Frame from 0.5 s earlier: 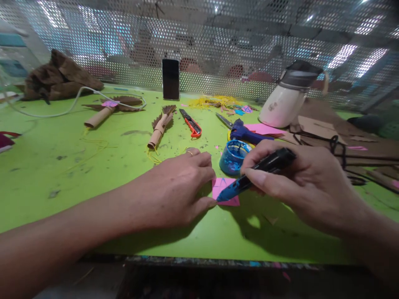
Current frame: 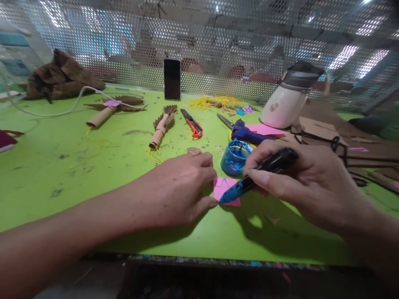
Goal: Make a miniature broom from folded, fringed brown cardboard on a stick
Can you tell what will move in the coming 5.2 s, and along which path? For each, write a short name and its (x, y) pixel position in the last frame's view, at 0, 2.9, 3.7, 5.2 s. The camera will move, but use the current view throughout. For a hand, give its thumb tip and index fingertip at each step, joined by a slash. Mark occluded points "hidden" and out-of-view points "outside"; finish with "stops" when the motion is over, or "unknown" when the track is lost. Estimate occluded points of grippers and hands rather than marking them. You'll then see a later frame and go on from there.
black marker with blue paint-covered tip: (258, 174) (266, 168) (257, 173) (261, 168)
right hand: (251, 172)/(255, 183) (257, 161)/(264, 173) (251, 167)/(255, 177) (249, 163)/(257, 173)

